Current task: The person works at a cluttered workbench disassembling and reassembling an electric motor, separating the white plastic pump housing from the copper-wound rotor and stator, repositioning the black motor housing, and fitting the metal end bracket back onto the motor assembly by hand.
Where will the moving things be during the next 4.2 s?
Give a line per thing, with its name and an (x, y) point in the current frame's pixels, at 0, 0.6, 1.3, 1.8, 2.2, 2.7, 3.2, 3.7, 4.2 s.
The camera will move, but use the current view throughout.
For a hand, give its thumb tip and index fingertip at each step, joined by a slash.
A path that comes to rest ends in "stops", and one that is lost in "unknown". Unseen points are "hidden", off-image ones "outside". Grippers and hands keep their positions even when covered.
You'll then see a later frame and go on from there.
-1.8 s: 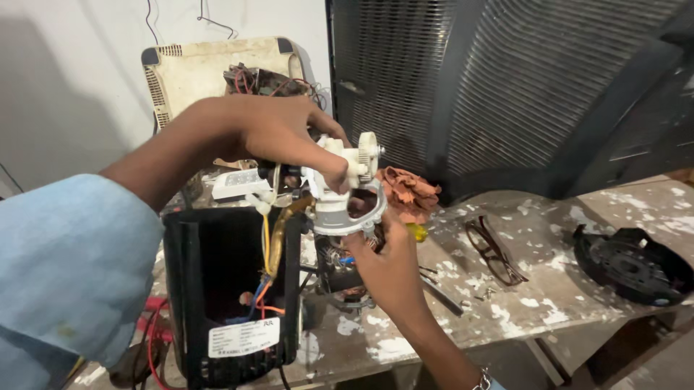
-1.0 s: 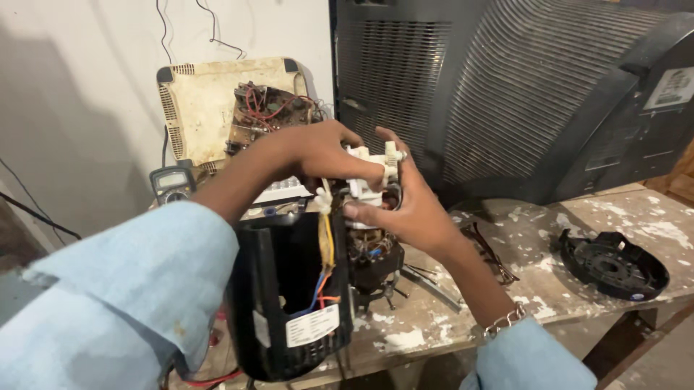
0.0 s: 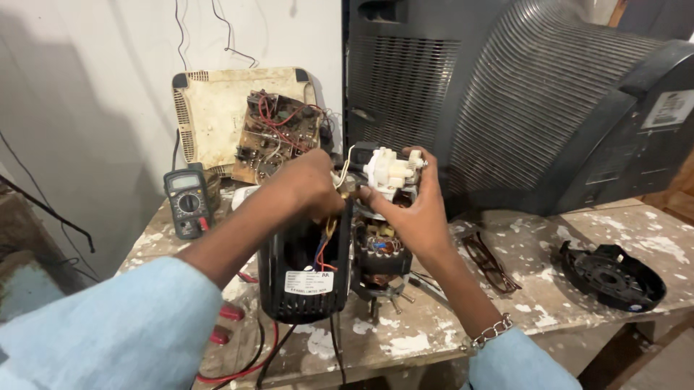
electric motor assembly with white gearbox: (385, 230) (388, 230) (402, 224) (404, 229) (391, 245) (378, 266) (371, 262) (381, 281) (396, 273)
black plastic motor housing: (304, 263) (293, 243) (303, 236) (302, 237) (285, 287) stops
left hand: (339, 204)/(317, 199) (346, 184)/(331, 164) (367, 173)/(354, 145) (356, 186)/(352, 153) (332, 233)/(352, 184) (384, 329)/(350, 282) (387, 322)/(342, 278) (378, 347)/(350, 293) (400, 331)/(355, 271)
right hand: (365, 192)/(405, 152) (379, 199)/(413, 146) (397, 194)/(417, 141) (389, 193)/(423, 152) (372, 199)/(444, 155) (354, 235)/(415, 192) (345, 254)/(399, 205) (350, 269)/(426, 228) (375, 257)/(416, 212)

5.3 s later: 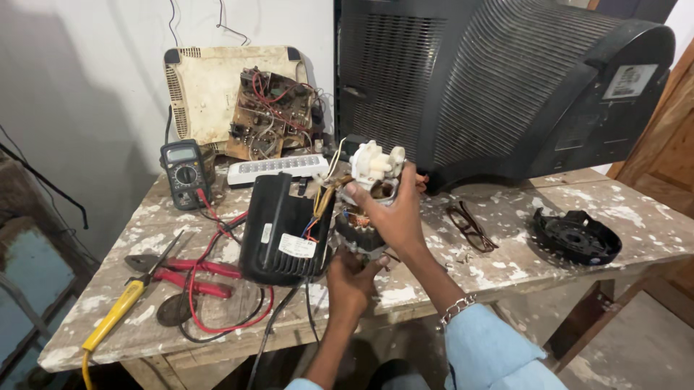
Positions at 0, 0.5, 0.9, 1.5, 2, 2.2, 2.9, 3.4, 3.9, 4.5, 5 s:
electric motor assembly with white gearbox: (363, 211) (359, 190) (356, 184) (361, 185) (354, 189) (351, 194) (357, 206) (359, 211) (357, 196) (373, 169) (376, 176)
black plastic motor housing: (284, 230) (272, 210) (284, 197) (288, 197) (286, 203) (279, 210) (288, 208) (291, 207) (290, 199) (295, 155) (326, 110)
left hand: (386, 258)/(368, 255) (368, 245)/(354, 238) (360, 247)/(337, 227) (367, 236)/(346, 218) (365, 234)/(342, 213) (364, 227)/(346, 215) (366, 237)/(356, 225) (372, 243)/(355, 212) (373, 224)/(353, 197) (386, 183)/(364, 166) (384, 181)/(361, 183)
right hand: (351, 188)/(383, 165) (374, 148)/(393, 132) (361, 133)/(368, 117) (361, 137)/(379, 118) (340, 157)/(366, 116) (340, 167)/(363, 121) (349, 182)/(375, 140) (356, 195)/(368, 151) (354, 181)/(357, 164) (388, 144)/(383, 143) (420, 168)/(378, 175)

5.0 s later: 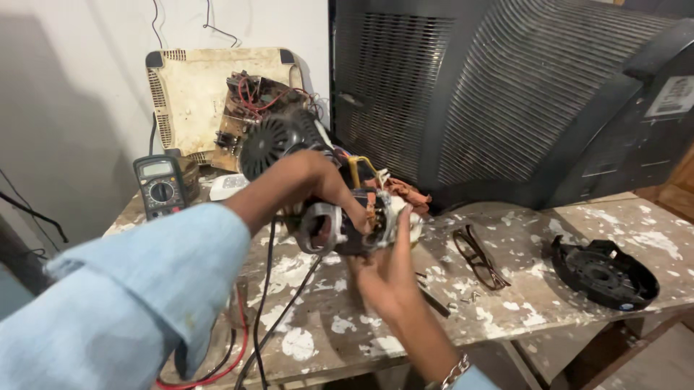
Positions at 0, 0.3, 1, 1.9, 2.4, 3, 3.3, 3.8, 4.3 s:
electric motor assembly with white gearbox: (356, 222) (351, 219) (323, 254) (329, 250) (315, 250) (330, 243) (327, 236) (304, 265) (298, 268)
black plastic motor housing: (282, 146) (259, 141) (244, 164) (235, 202) stops
black power cord: (264, 287) (264, 287) (264, 287) (226, 372) (97, 166) (70, 328) stops
left hand: (363, 235)/(337, 230) (374, 218)/(348, 199) (352, 236)/(331, 192) (285, 191)/(284, 187) (135, 160)/(127, 152) (353, 256)/(302, 189) (343, 235)/(305, 194) (328, 238)/(282, 219) (319, 259)/(271, 233)
right hand: (411, 214)/(361, 217) (402, 230)/(349, 216) (350, 245)/(306, 227) (346, 274)/(296, 249) (343, 262)/(297, 239) (344, 281)/(297, 260) (340, 278)/(285, 257) (292, 329)/(344, 242) (279, 289)/(330, 224)

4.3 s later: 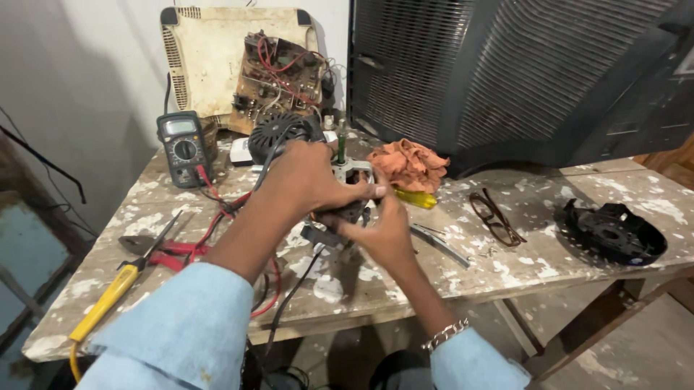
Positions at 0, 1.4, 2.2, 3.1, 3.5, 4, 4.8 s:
electric motor assembly with white gearbox: (349, 206) (340, 198) (335, 197) (370, 190) (359, 194) (364, 183) (351, 181)
black plastic motor housing: (282, 139) (282, 139) (282, 139) (273, 159) (283, 156) stops
left hand: (373, 194)/(322, 175) (311, 247)/(306, 220) (315, 260)/(301, 249) (277, 219)/(282, 212) (314, 215)/(309, 211) (321, 219)/(330, 194) (317, 216)/(323, 191)
right hand: (332, 224)/(376, 168) (347, 224)/(346, 177) (330, 206)/(338, 145) (365, 200)/(373, 142) (357, 206)/(356, 144) (358, 191)/(371, 141) (342, 190)/(356, 138)

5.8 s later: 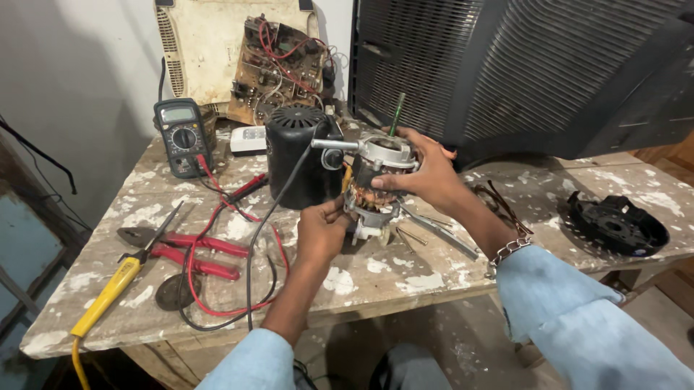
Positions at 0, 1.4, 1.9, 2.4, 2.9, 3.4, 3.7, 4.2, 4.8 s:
left hand: (355, 213)/(354, 197) (348, 209)/(344, 201) (343, 186)/(353, 182) (349, 190)/(343, 193) (347, 189)/(338, 198) (346, 183)/(339, 187) (344, 174)/(352, 187) (346, 180)/(360, 184) (354, 198)/(360, 195)
right hand: (376, 185)/(387, 132) (374, 188)/(395, 131) (372, 204)/(389, 127) (379, 210)/(389, 121) (376, 205)/(392, 119) (380, 208)/(378, 130) (377, 208)/(386, 135) (380, 204)/(385, 150) (377, 198)/(385, 158)

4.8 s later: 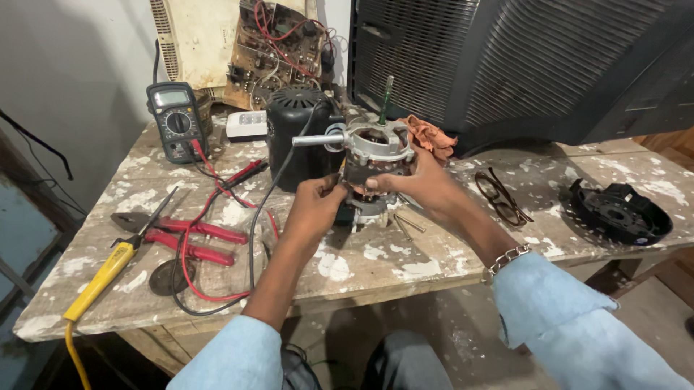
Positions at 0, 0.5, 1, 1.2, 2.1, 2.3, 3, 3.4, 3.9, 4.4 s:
black plastic motor housing: (301, 135) (301, 135) (301, 135) (301, 135) (298, 130) (293, 123) (301, 122) (300, 131) stops
left hand: (348, 186)/(354, 183) (347, 191)/(351, 178) (347, 191)/(341, 187) (347, 191)/(347, 187) (334, 182)/(345, 174) (336, 169)/(344, 167) (335, 157)/(341, 158) (360, 183)/(352, 150) (366, 211)/(335, 153) (364, 208)/(334, 146)
right hand: (371, 186)/(380, 145) (376, 194)/(377, 149) (372, 202)/(375, 156) (371, 200)/(371, 152) (367, 215)/(369, 154) (368, 205)/(367, 155) (368, 200)/(388, 151) (364, 212)/(371, 153) (379, 197)/(375, 142) (366, 177)/(402, 125)

